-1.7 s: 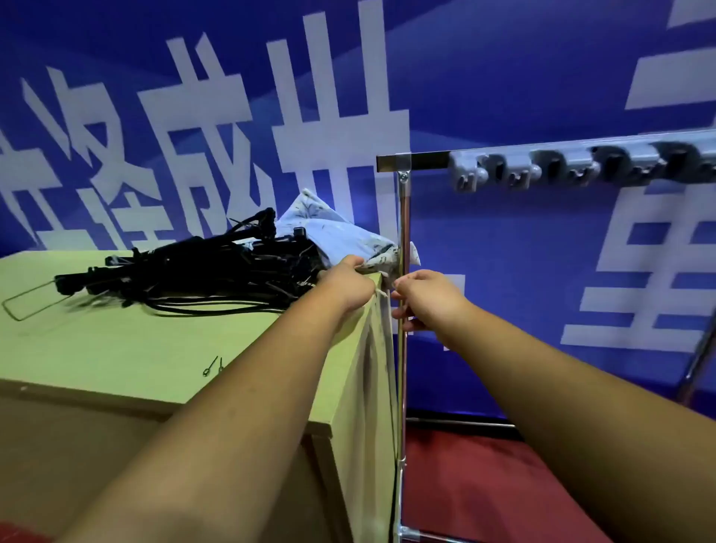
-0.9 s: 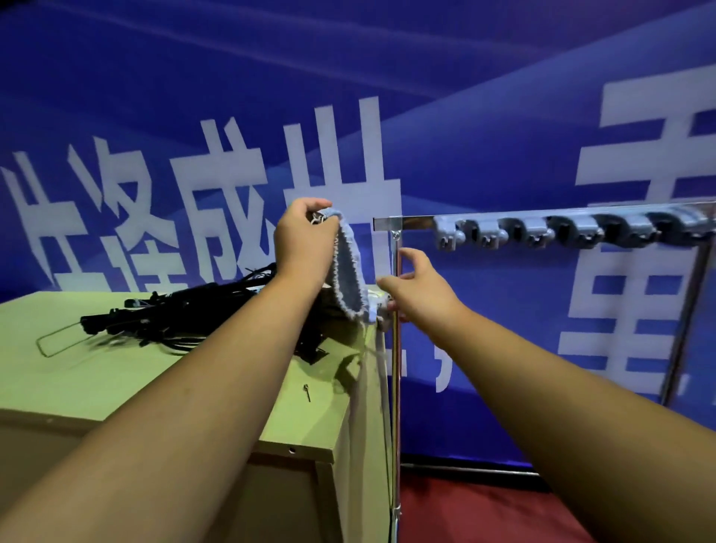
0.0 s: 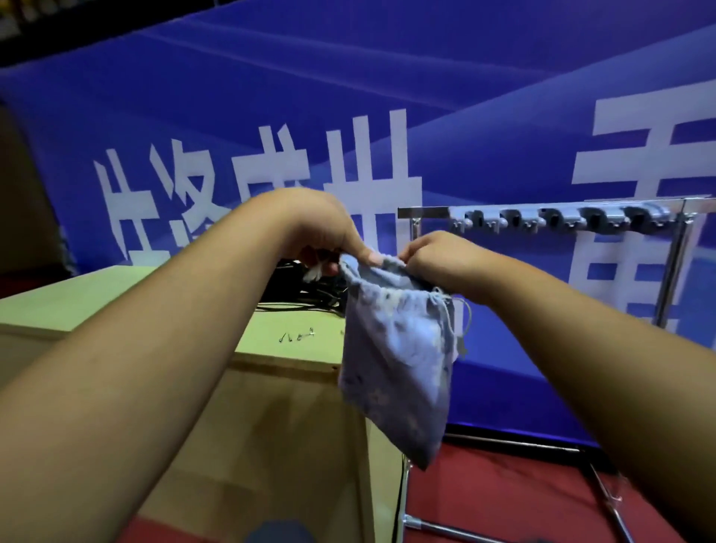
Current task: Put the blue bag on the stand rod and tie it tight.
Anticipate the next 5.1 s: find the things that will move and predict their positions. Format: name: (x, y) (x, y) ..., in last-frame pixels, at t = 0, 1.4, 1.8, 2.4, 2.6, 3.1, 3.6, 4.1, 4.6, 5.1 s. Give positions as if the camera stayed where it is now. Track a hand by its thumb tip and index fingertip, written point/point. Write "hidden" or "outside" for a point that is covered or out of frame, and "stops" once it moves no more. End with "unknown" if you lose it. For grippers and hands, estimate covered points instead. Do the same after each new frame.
light blue floral drawstring bag: (397, 353) (329, 400) (329, 400) (330, 401) (329, 404) (344, 441) (449, 514) (446, 530) (425, 542) (411, 515)
small metal inflation needle: (345, 331) (345, 331) (345, 331) (339, 335) (334, 310) hidden hidden hidden hidden hidden
left hand: (381, 266)/(353, 266) (303, 350)/(298, 354) (302, 349)/(299, 356) (305, 346)/(299, 354) (309, 344)/(301, 356) (356, 361)/(353, 368) (415, 415)/(413, 424) (412, 478)/(411, 482) (409, 483)/(404, 491) (389, 400)/(387, 409)
right hand: (422, 268)/(413, 278) (343, 336)/(348, 340) (361, 324)/(358, 337) (348, 333)/(356, 342) (338, 308)/(342, 320) (374, 399)/(383, 405) (430, 446)/(419, 448) (454, 500)/(425, 488) (441, 485)/(435, 484) (404, 371)/(392, 375)

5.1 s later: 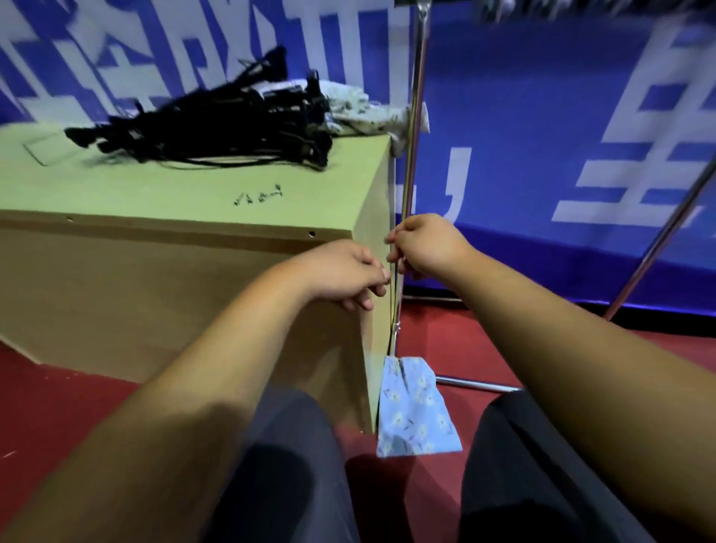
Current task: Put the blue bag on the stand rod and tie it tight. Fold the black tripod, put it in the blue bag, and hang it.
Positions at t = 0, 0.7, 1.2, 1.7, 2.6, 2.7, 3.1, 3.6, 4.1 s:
black T-handle air pump with hose: (196, 103) (196, 103) (196, 103) (193, 87) outside outside outside outside (464, 181)
left hand: (385, 272)/(383, 283) (259, 129)/(272, 141) (241, 95)/(249, 99) (211, 49)/(238, 66) outside outside (459, 45)/outside (495, 207)/(498, 140) (457, 107)/(446, 108)
right hand: (404, 236)/(389, 242) (306, 114)/(290, 125) (268, 64)/(284, 67) (244, 67)/(252, 43) outside outside outside outside (451, 209)/(460, 208)

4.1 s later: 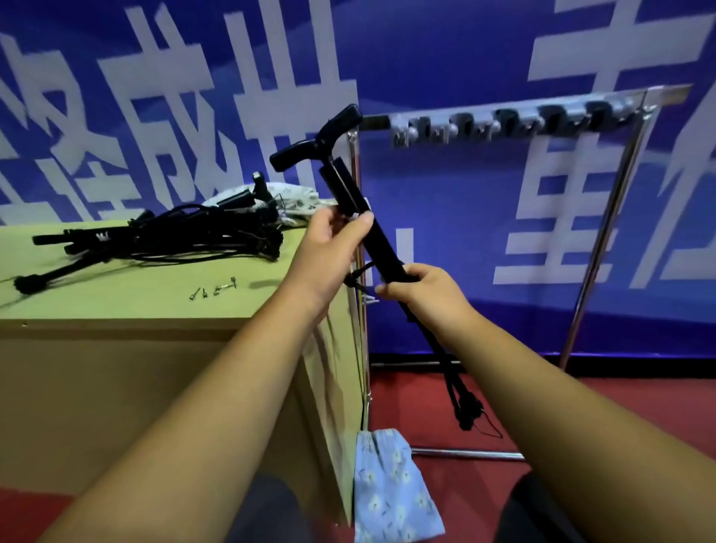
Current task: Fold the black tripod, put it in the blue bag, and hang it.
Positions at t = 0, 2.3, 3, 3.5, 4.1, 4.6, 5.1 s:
black T-handle air pump with hose: (389, 266) (394, 421) (392, 427) (383, 418) (395, 428) (393, 433) (390, 434)
left hand: (366, 216)/(361, 215) (408, 348)/(401, 324) (408, 361)/(422, 333) (408, 366)/(422, 330) (419, 380)/(436, 346) (441, 375)/(433, 342) (442, 379)/(425, 345)
right hand: (379, 292)/(387, 290) (416, 334)/(405, 356) (424, 352)/(421, 370) (421, 332)/(424, 349) (458, 323)/(448, 339) (459, 321)/(446, 337) (443, 322)/(432, 341)

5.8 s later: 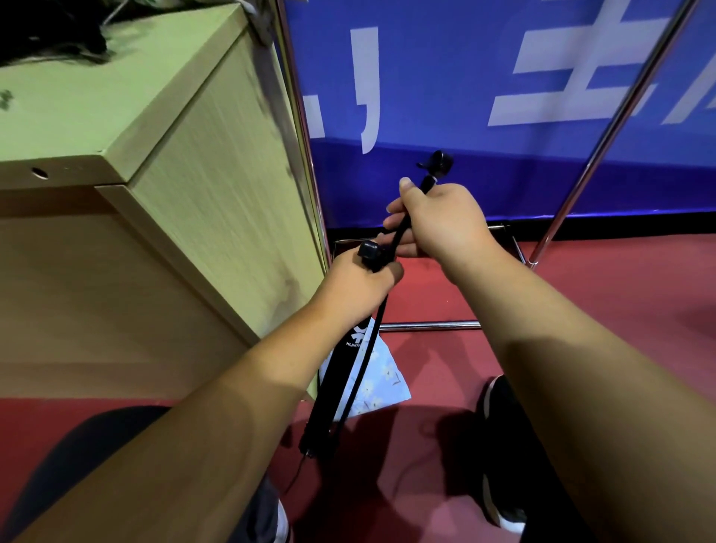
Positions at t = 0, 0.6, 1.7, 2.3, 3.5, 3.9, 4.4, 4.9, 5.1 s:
light blue floral drawstring bag: (377, 381) (377, 381) (377, 381) (363, 363) (367, 329) (354, 310) (391, 384) stops
black T-handle air pump with hose: (346, 353) (391, 321) (431, 382) (432, 381) (414, 325) (426, 328) (410, 333) (432, 348) (450, 379)
left hand: (397, 269)/(407, 257) (364, 219)/(369, 236) (361, 313)/(348, 298) (354, 327)/(348, 329) (364, 300)/(370, 293) (344, 287)/(362, 292) (356, 292)/(360, 287) (378, 347)/(370, 354) (398, 356)/(393, 363)
right hand: (406, 183)/(393, 215) (374, 305)/(374, 306) (414, 366)/(419, 373) (413, 361)/(416, 370) (389, 285)/(394, 290) (399, 268)/(393, 274) (382, 276)/(375, 279) (406, 300)/(407, 302) (435, 335)/(436, 341)

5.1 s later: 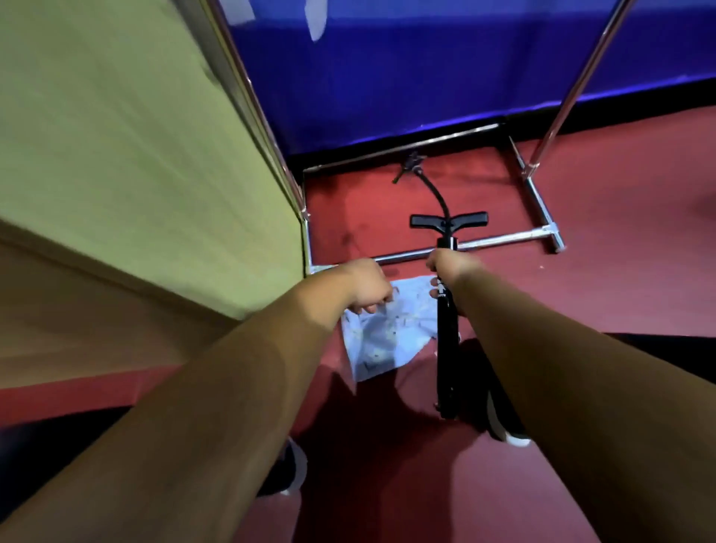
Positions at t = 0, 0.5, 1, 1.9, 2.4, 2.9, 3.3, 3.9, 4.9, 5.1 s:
light blue floral drawstring bag: (389, 330) (398, 302) (388, 310) (252, 374) (216, 311) (219, 275) (242, 271) (252, 274) (292, 265) (302, 258)
black T-handle air pump with hose: (447, 313) (455, 338) (412, 311) (363, 290) (372, 273) (367, 258) (400, 280) (440, 261) (513, 276) (515, 276)
left hand: (385, 297)/(381, 306) (420, 304)/(424, 302) (402, 278)/(408, 276) (268, 170)/(290, 196) (280, 196)/(267, 185) (266, 139)/(276, 167) (284, 172)/(289, 170) (249, 168)/(263, 158) (279, 135)/(283, 167) (283, 141)/(289, 165)
right hand: (427, 267)/(429, 272) (449, 302)/(447, 307) (410, 274)/(403, 279) (342, 204)/(335, 236) (323, 194)/(326, 192) (290, 169)/(294, 189) (316, 173)/(312, 192) (363, 201)/(367, 196) (426, 225)/(444, 222) (423, 228)/(442, 227)

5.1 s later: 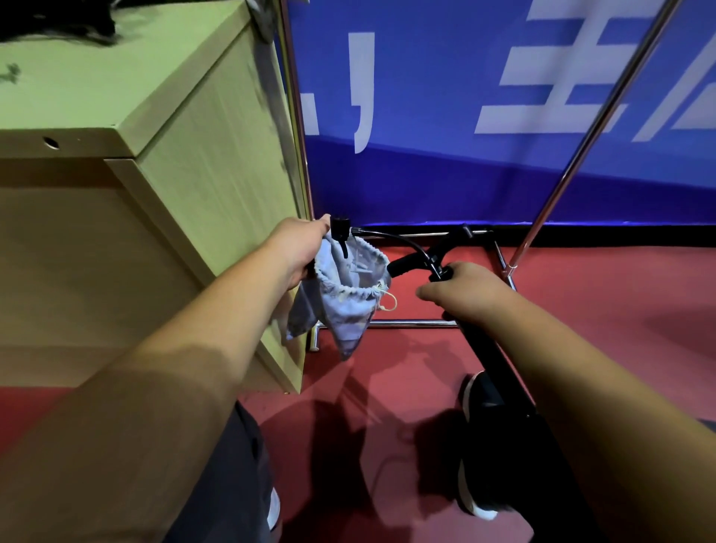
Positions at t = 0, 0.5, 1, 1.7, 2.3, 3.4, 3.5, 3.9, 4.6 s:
light blue floral drawstring bag: (345, 291) (337, 265) (342, 298) (364, 290) (339, 294) (337, 317) (333, 317) (347, 312) (351, 304)
black T-handle air pump with hose: (479, 334) (464, 340) (447, 336) (430, 350) (375, 335) (345, 244) (344, 235) (337, 226) (333, 237)
left hand: (335, 220)/(334, 235) (315, 200)/(308, 209) (350, 239)/(343, 245) (384, 244)/(385, 249) (364, 253)/(365, 262) (341, 277)/(338, 257) (342, 272)/(335, 254) (347, 254)/(337, 239) (342, 271)/(338, 254)
right hand: (420, 291)/(433, 293) (402, 294)/(428, 288) (376, 288)/(399, 282) (364, 301)/(379, 291) (334, 287)/(330, 295) (349, 240)/(350, 258) (350, 236)/(351, 251) (348, 231)/(362, 250) (375, 265)/(364, 267)

